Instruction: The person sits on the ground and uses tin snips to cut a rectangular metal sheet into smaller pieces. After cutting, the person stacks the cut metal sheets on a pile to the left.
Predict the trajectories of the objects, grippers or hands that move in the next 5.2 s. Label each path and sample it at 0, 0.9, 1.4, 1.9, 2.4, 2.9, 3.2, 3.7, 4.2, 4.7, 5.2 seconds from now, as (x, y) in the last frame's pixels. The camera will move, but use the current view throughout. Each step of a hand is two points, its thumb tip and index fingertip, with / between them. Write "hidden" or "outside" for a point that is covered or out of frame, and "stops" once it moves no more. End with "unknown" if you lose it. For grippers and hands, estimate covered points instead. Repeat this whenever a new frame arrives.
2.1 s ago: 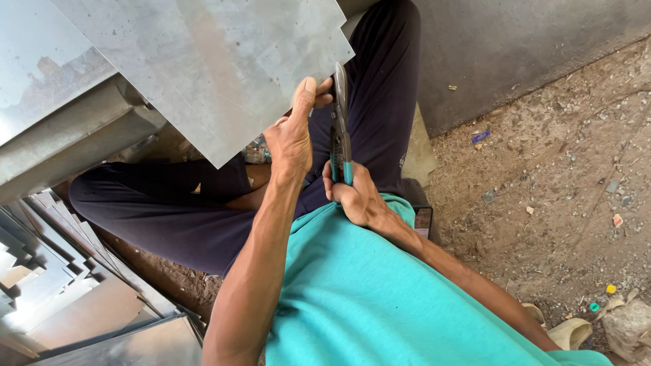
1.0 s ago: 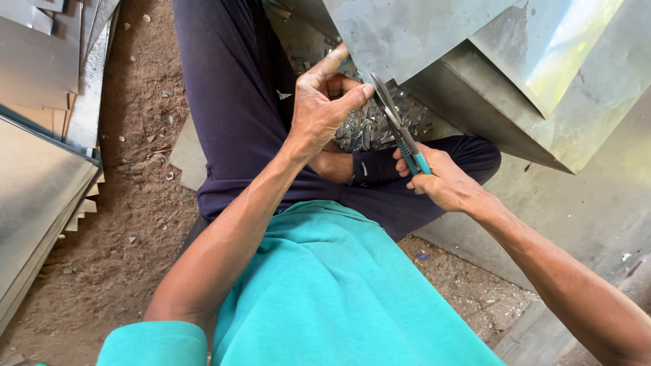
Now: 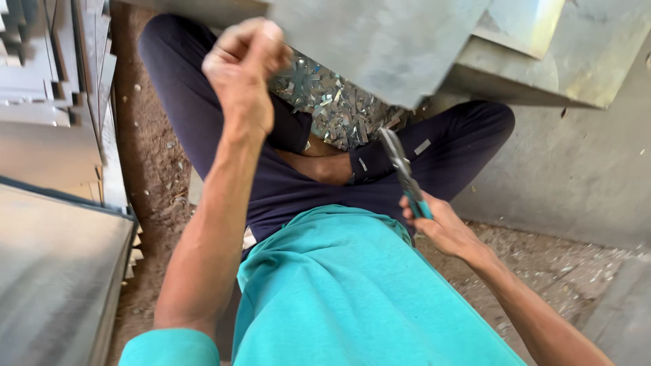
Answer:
tin snips with teal handles: (404, 173) (364, 153) (391, 184) (372, 138) (367, 128) (357, 116) (353, 101) (379, 153) (396, 158) (407, 137) (406, 141)
grey metal sheet with a whitish patch: (381, 36) (433, 40) outside outside outside outside outside outside (415, 1) (466, 34) (464, 42)
left hand: (273, 37)/(272, 33) (353, 56)/(346, 68) (442, 123)/(440, 117) outside outside (282, 75)/(270, 71) (285, 80)/(255, 80) outside/(289, 3) (356, 55)/(353, 61) (415, 74)/(411, 78) (422, 19)/(391, 53)
right hand: (417, 223)/(404, 208) (382, 194)/(379, 193) (387, 209)/(382, 208) (394, 181)/(387, 180) (391, 168)/(383, 169) (385, 159)/(368, 150) (393, 139)/(383, 135) (416, 190)/(412, 189) (405, 201)/(399, 200) (399, 191)/(386, 176) (401, 185)/(393, 182)

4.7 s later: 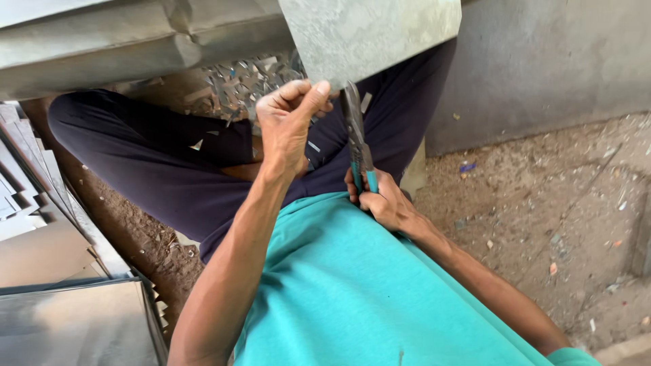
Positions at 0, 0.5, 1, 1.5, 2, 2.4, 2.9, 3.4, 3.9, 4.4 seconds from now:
tin snips with teal handles: (358, 140) (358, 144) (392, 130) (366, 125) (351, 138) (317, 141) (304, 131) (294, 129) (336, 152) (344, 127)
grey metal sheet with a whitish patch: (366, 25) (368, 35) outside (219, 17) (224, 5) (263, 19) (257, 27) (252, 29) (242, 6) outside
left hand: (330, 86)/(330, 88) (313, 29)/(297, 73) (341, 50)/(343, 62) (348, 66)/(344, 63) (317, 50)/(312, 50) (251, 104)/(210, 62) (248, 110)/(213, 59) (248, 122)/(225, 72) (240, 115)/(243, 84) (337, 68)/(333, 73)
right hand: (365, 199)/(350, 186) (367, 191)/(359, 190) (384, 190)/(367, 170) (362, 186)/(350, 173) (365, 199)/(348, 183) (341, 188)/(327, 168) (329, 175)/(319, 166) (321, 168)/(321, 169) (351, 196)/(347, 196) (326, 182)/(311, 159)

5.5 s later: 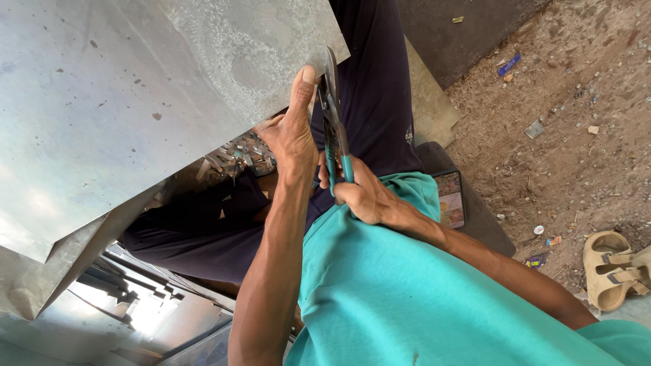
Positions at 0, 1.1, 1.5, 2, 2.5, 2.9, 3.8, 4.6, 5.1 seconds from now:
tin snips with teal handles: (335, 122) (351, 137) (342, 109) (349, 118) (398, 133) (394, 132) (386, 129) (392, 124) (383, 130)
grey metal sheet with a whitish patch: (142, 86) (113, 77) (129, 80) (131, 83) (132, 66) (164, 34) (108, 69) (153, 53) (174, 63)
left hand: (311, 82)/(307, 80) (286, 79)/(281, 77) (304, 73)/(305, 82) (312, 72)/(304, 71) (342, 79)/(323, 79) (345, 68)/(330, 85) (267, 121)/(248, 122) (276, 113)/(277, 126) (287, 131)/(288, 132)
right hand: (339, 191)/(322, 170) (375, 196)/(354, 178) (363, 170)/(345, 150) (372, 171)/(358, 162) (417, 171)/(405, 169) (414, 179)/(402, 177) (417, 167)/(405, 166) (423, 163)/(409, 165) (420, 161)/(414, 164)

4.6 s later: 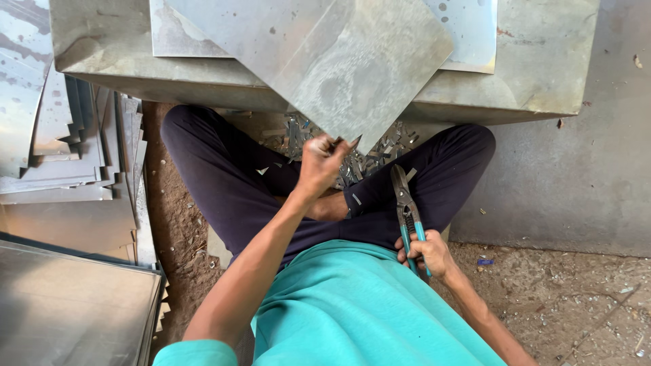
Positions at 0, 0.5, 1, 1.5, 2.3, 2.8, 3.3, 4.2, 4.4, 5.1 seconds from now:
tin snips with teal handles: (407, 208) (403, 208) (397, 206) (383, 192) (354, 172) (318, 163) (339, 179) (356, 158) (345, 162) (326, 118)
grey metal sheet with a whitish patch: (325, 46) (327, 61) (327, 67) (329, 62) outside outside outside outside outside hidden
metal sheet with dark spots: (468, 33) (468, 33) (468, 33) (468, 33) (468, 33) (468, 33) outside (365, 8) (367, 3) outside
left hand: (348, 142)/(342, 151) (346, 159)/(343, 161) (339, 173)/(324, 148) (347, 162)/(320, 155) outside outside (178, 31)/outside (251, 102)/(249, 106) (235, 103)/(234, 103) (244, 116)/(225, 126)
right hand: (413, 251)/(399, 246) (417, 247)/(410, 247) (423, 247)/(410, 234) (406, 226)/(395, 216) (363, 219)/(354, 214) (330, 206)/(319, 203) (346, 221)/(340, 217) (359, 210)/(353, 204) (365, 194)/(359, 193) (360, 137)/(361, 140)

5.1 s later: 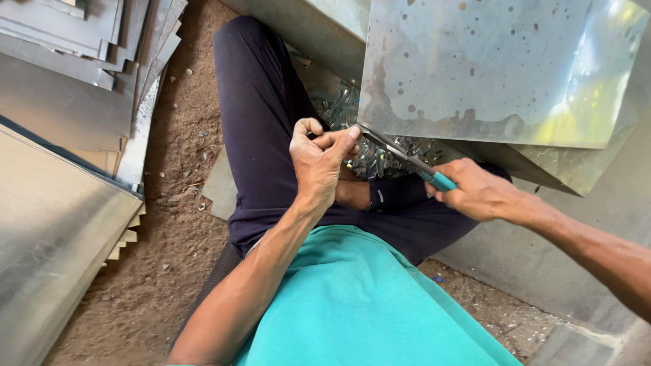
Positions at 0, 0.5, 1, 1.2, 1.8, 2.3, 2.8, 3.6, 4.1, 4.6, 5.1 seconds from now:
tin snips with teal handles: (412, 161) (409, 219) (434, 228) (437, 224) (441, 212) (435, 213) (472, 219) (464, 206) (421, 206) (412, 185) (423, 211)
metal sheet with dark spots: (493, 61) (465, 45) (476, 89) (503, 129) (492, 142) (495, 150) (424, 82) (415, 82) (443, 105) (439, 100) (426, 94)
left hand: (348, 136)/(318, 136) (373, 63)/(379, 73) (402, 127)/(401, 132) (427, 155)/(426, 158) (433, 166)/(432, 161) (475, 109)/(453, 141) (499, 165)/(490, 170) (499, 157)/(493, 161) (407, 161)/(400, 121) (404, 158)/(390, 115) (391, 147)/(393, 134)
right hand: (444, 195)/(440, 195) (428, 260)/(427, 257) (435, 274)/(427, 264) (435, 272)/(421, 251) (448, 258)/(436, 244) (449, 255)/(443, 251) (450, 262)/(441, 240) (440, 252)/(429, 241) (421, 250)/(411, 229) (416, 231)/(408, 221) (424, 251)/(418, 250)

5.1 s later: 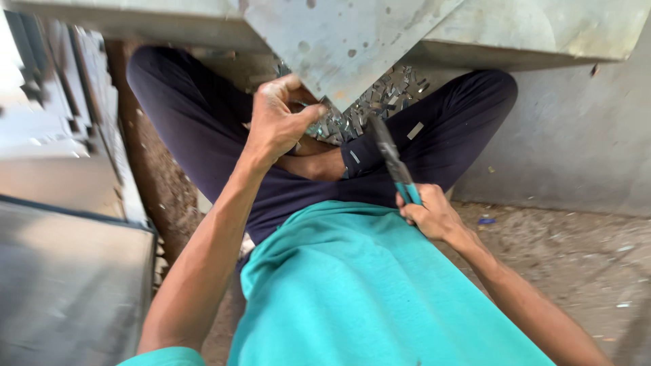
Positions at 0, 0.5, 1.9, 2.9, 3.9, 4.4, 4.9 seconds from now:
tin snips with teal handles: (395, 165) (427, 158) (417, 170) (417, 179) (385, 154) (389, 145) (394, 152)
metal sheet with dark spots: (346, 36) outside (375, 34) outside (413, 14) (411, 30) (334, 43)
left hand: (320, 108)/(320, 93) (454, 106)/(446, 93) (359, 102)/(362, 94) outside (330, 101)/(320, 70) (334, 102)/(322, 71) (290, 71)/(307, 105)
right hand: (407, 208)/(401, 208) (400, 209)/(392, 181) (425, 212)/(421, 213) (429, 219)/(425, 221) (400, 210)/(383, 191) (403, 199)/(388, 185) (416, 193)/(403, 183)

